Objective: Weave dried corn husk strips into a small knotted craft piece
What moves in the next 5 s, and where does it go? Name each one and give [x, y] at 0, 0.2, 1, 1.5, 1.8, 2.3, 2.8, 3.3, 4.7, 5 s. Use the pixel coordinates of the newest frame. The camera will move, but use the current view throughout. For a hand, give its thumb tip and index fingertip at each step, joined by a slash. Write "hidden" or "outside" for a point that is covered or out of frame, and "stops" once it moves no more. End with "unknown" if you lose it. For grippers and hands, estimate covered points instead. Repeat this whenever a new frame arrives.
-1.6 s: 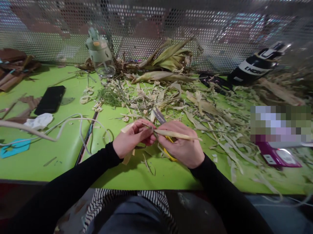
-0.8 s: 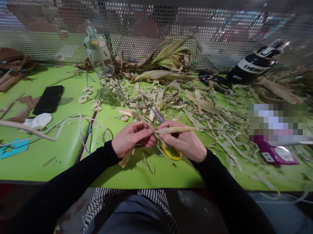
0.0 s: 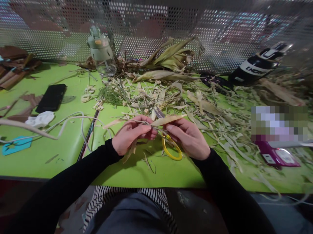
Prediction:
knotted corn husk strips: [150, 125] [150, 124] [154, 128] [156, 126] [156, 128] [154, 127] [153, 124] [154, 129] [159, 127] [158, 127]
left hand: [154, 127]/[152, 125] [151, 121]/[152, 122] [157, 126]/[156, 128] [158, 127]/[155, 127] [158, 132]/[154, 128] [155, 131]/[153, 127] [153, 127]/[153, 124] [155, 133]/[153, 129] [158, 130]/[159, 127] [159, 132]/[158, 126]
right hand: [167, 124]/[161, 124] [164, 130]/[161, 129] [159, 136]/[157, 131] [160, 129]/[160, 129] [160, 129]/[159, 130] [159, 131]/[161, 130] [158, 130]/[158, 127] [157, 132]/[161, 133] [163, 126]/[161, 119] [164, 127]/[162, 126]

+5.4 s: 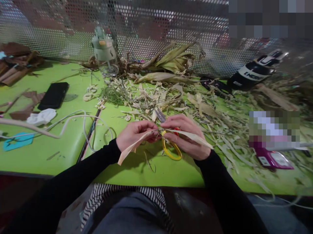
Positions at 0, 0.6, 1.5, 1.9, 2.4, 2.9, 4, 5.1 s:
knotted corn husk strips: [160, 131] [157, 126] [153, 123] [155, 127] [154, 129] [153, 121] [158, 128] [159, 131]
left hand: [162, 133]/[158, 132] [159, 127]/[154, 127] [156, 127]/[151, 127] [154, 128]/[150, 130] [155, 130]/[149, 132] [155, 123]/[152, 124] [159, 132]/[154, 132] [159, 131]/[158, 132]
right hand: [164, 132]/[161, 128] [162, 128]/[168, 125] [159, 135]/[163, 130] [152, 137]/[155, 138] [156, 138]/[158, 146] [160, 129]/[163, 122] [167, 125]/[164, 125] [161, 129]/[162, 128]

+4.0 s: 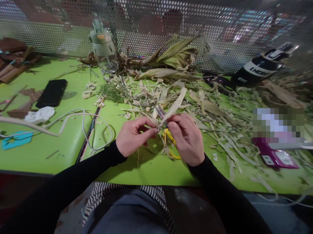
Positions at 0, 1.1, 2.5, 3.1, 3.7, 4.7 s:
knotted corn husk strips: [159, 127] [160, 129] [165, 138] [165, 138] [159, 126] [162, 130]
left hand: [160, 130]/[155, 131] [160, 130]/[159, 131] [165, 138]/[162, 140] [167, 141]/[161, 143] [162, 128]/[156, 131] [157, 131]/[156, 127]
right hand: [169, 123]/[166, 124] [162, 128]/[163, 126] [163, 128]/[163, 124] [162, 126]/[162, 124] [164, 127]/[164, 124] [166, 132]/[167, 130]

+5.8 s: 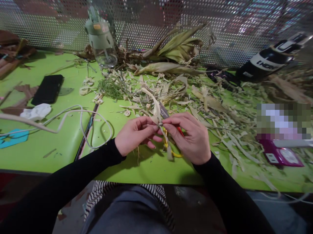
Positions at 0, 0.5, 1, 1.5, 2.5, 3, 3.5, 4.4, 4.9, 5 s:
knotted corn husk strips: [160, 123] [161, 124] [160, 120] [158, 120] [157, 125] [162, 127] [166, 135] [157, 121] stops
left hand: [158, 127]/[157, 128] [159, 127]/[158, 127] [157, 124]/[157, 118] [157, 124]/[154, 125] [163, 129]/[158, 128] [161, 129]/[159, 134] [164, 135]/[162, 140] [158, 121]/[156, 128] stops
right hand: [166, 124]/[163, 123] [166, 125]/[164, 123] [156, 131]/[165, 129] [166, 124]/[167, 120] [161, 131]/[160, 135] [192, 107]/[185, 107] [163, 124]/[164, 125] [163, 129]/[163, 125] [166, 127]/[167, 126] [168, 124]/[167, 125]

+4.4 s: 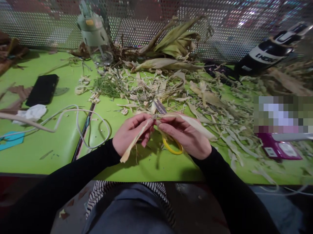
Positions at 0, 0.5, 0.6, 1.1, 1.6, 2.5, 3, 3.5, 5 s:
knotted corn husk strips: [155, 118] [156, 118] [156, 118] [158, 124] [158, 123] [156, 126] [156, 124] [158, 123] [156, 118]
left hand: [155, 119]/[154, 125] [154, 119]/[155, 124] [155, 120]/[156, 126] [158, 124]/[161, 130] [160, 127]/[161, 129] [162, 131]/[158, 128] [156, 126]/[156, 124] [155, 126]/[158, 123] [158, 120]/[155, 127]
right hand: [160, 126]/[160, 122] [164, 124]/[164, 123] [165, 121]/[164, 122] [161, 123]/[162, 121] [162, 125]/[161, 126] [165, 125]/[162, 125] [162, 133]/[167, 140] [158, 133]/[166, 144] [175, 116]/[176, 107]

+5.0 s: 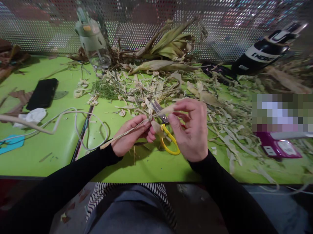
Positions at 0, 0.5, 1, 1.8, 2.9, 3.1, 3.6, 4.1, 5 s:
knotted corn husk strips: [151, 118] [159, 129] [154, 125] [148, 128] [145, 132] [147, 132] [152, 132] [153, 126] [156, 128]
left hand: [153, 121]/[151, 128] [161, 132]/[156, 140] [155, 124]/[154, 133] [164, 133]/[151, 135] [155, 133]/[149, 141] [154, 134]/[150, 140] [153, 136]/[153, 138] [154, 127]/[153, 135] [154, 128]/[157, 136]
right hand: [170, 116]/[170, 108] [163, 124]/[157, 116] [154, 139]/[156, 146] [162, 131]/[159, 134] [171, 132]/[172, 140] [164, 132]/[161, 132] [161, 133]/[158, 132] [163, 127]/[162, 129] [161, 131]/[157, 129]

